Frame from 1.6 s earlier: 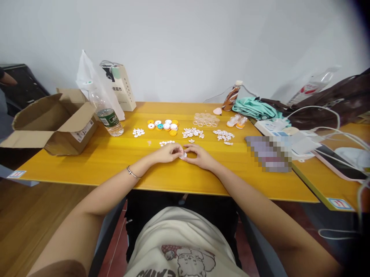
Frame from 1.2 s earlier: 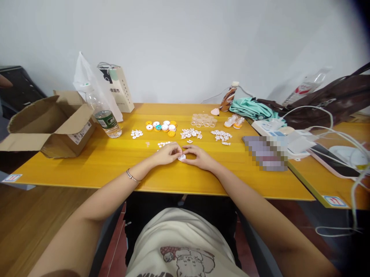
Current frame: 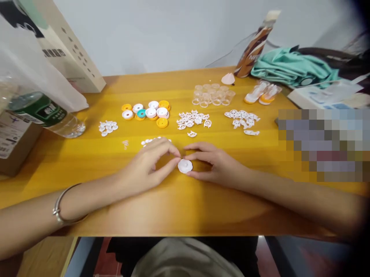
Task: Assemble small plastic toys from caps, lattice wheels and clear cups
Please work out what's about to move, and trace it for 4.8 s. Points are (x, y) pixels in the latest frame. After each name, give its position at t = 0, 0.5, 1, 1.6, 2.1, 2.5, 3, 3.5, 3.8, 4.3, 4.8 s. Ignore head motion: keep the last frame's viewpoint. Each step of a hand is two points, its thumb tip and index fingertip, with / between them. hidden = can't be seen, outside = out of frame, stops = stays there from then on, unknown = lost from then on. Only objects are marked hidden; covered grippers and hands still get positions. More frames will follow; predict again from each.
white round toy base: (185, 165) (186, 164) (187, 161) (187, 161) (187, 163) (188, 162) (188, 158) (187, 159) (187, 158) (186, 160) (185, 162)
white gear with stem: (185, 164) (187, 162) (187, 159) (187, 159) (187, 161) (188, 160) (188, 156) (187, 157) (187, 157) hidden hidden
small white gear: hidden (172, 150) (172, 150) (172, 150) (172, 150) (172, 150) (173, 149) (174, 153) (175, 154) (179, 158) (182, 162)
left hand: (176, 161)/(179, 159) (170, 174)/(183, 161) (172, 173)/(188, 159) (171, 173)/(187, 161) (172, 174)/(185, 162) (172, 176)/(185, 165) (164, 153)/(174, 149) (170, 156)/(174, 152) (172, 154)/(175, 151) (171, 167)/(180, 163) (177, 170)/(183, 167)
right hand: (190, 173)/(182, 162) (193, 166)/(184, 155) (195, 164)/(187, 157) (195, 166)/(188, 160) (197, 168)/(188, 162) (195, 164)/(189, 163) (195, 163)/(189, 156) (195, 162)/(189, 158) (194, 162)/(188, 158) (192, 162)/(187, 161) (190, 165)/(186, 162)

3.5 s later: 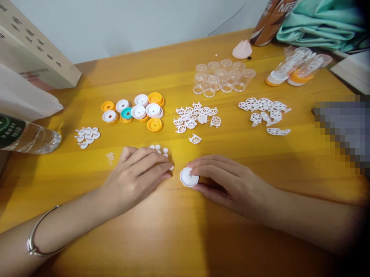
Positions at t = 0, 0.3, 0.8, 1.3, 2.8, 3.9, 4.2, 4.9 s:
small white gear: (172, 168) (173, 169) (178, 174) (183, 180) hidden hidden hidden hidden
left hand: (166, 173)/(172, 167) (168, 171)/(172, 166) (168, 194)/(180, 187) (176, 193)/(184, 189) (152, 157)/(152, 159) (189, 194)/(191, 165) (187, 190)/(193, 166) (186, 190)/(192, 166)
right hand: (199, 184)/(191, 179) (199, 185)/(190, 180) (195, 187)/(188, 184) (194, 190)/(188, 186) (195, 189)/(187, 182) (205, 182)/(195, 176) (208, 186)/(195, 189) (207, 190)/(197, 192)

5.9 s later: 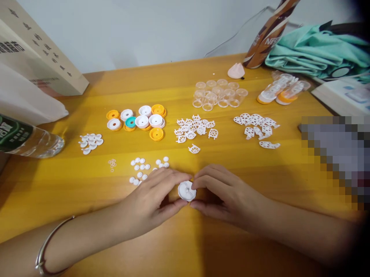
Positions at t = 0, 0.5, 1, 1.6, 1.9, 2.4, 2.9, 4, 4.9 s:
white round toy base: (187, 191) (190, 190) (185, 203) (185, 204) (186, 204) (185, 205) (185, 207) (186, 203) (188, 199)
left hand: (185, 201)/(194, 180) (183, 204)/(190, 190) (180, 201)/(188, 199) (177, 205)/(181, 203) (177, 206)/(183, 204) (178, 206)/(186, 202) (173, 208)/(178, 209) (176, 218)/(185, 197) (182, 200)/(187, 195)
right hand: (195, 201)/(194, 193) (196, 198)/(194, 187) (196, 207)/(191, 196) (195, 210)/(188, 198) (195, 211)/(189, 199) (196, 210)/(189, 199) (197, 212)/(191, 206) (197, 209)/(192, 202) (195, 205)/(187, 195)

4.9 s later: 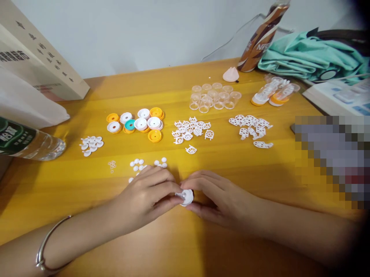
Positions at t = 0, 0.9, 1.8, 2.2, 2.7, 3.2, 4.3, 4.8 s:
white round toy base: (185, 197) (182, 203) (182, 201) (183, 201) (182, 200) (180, 200) (187, 185) (187, 183)
left hand: (179, 198)/(184, 194) (179, 199)/(173, 202) (177, 202)/(180, 204) (177, 205)/(180, 208) (180, 202)/(179, 204) (171, 207)/(172, 198) (181, 196)/(187, 183) (178, 193)/(187, 174)
right hand: (192, 203)/(183, 194) (189, 206)/(186, 211) (189, 204)/(183, 201) (189, 204)/(182, 202) (189, 205)/(184, 206) (192, 205)/(183, 196) (191, 198)/(192, 175) (194, 191)/(182, 169)

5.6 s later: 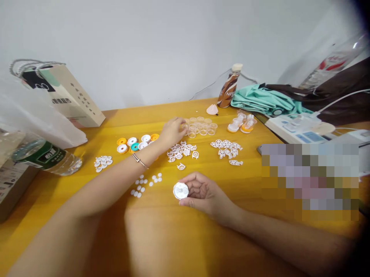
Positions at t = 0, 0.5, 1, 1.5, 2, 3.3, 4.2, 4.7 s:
orange round cap: (154, 155) (154, 155) (154, 155) (154, 155) (157, 156) (172, 186) (177, 196) (177, 199)
white round cap: (143, 145) (143, 145) (142, 145) (139, 161) (142, 159) stops
left hand: (188, 129)/(186, 125) (152, 137)/(152, 133) (146, 148)/(143, 142) (141, 163)/(141, 158) (154, 160)/(155, 160) (167, 194)/(174, 179) (172, 205)/(181, 187) (172, 208)/(182, 191)
right hand: (181, 205)/(181, 185) (180, 203)/(182, 184) (179, 203)/(181, 183) (179, 202)/(181, 183) (179, 202)/(181, 183) (179, 202)/(184, 186) (177, 210)/(181, 193) (177, 211)/(183, 195)

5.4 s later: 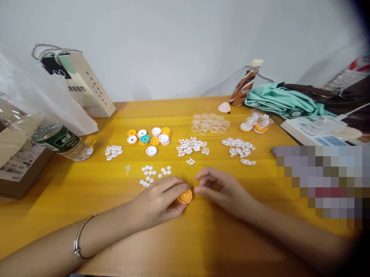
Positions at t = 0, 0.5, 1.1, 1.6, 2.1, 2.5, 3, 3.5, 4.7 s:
white lattice wheel: (191, 162) (191, 162) (184, 162) (178, 163) (179, 161) (179, 164) (179, 166) (180, 170) hidden
elongated white lattice piece: (248, 162) (245, 161) (231, 162) (193, 164) (184, 162) (184, 163) (183, 166) (184, 169) (193, 158)
left hand: (183, 203)/(194, 190) (186, 191)/(192, 175) (192, 164)/(195, 166) (179, 167)/(183, 161) (178, 165)/(182, 157) (178, 167)/(183, 160) (179, 169)/(186, 164) (181, 174)/(184, 168) (181, 157)/(181, 159)
right hand: (195, 186)/(196, 179) (250, 155)/(250, 157) (230, 163)/(230, 166) (196, 163)/(194, 163) (188, 161)/(186, 160) (187, 162)/(185, 161) (184, 167)/(184, 165) (181, 172)/(184, 171) (197, 157)/(199, 157)

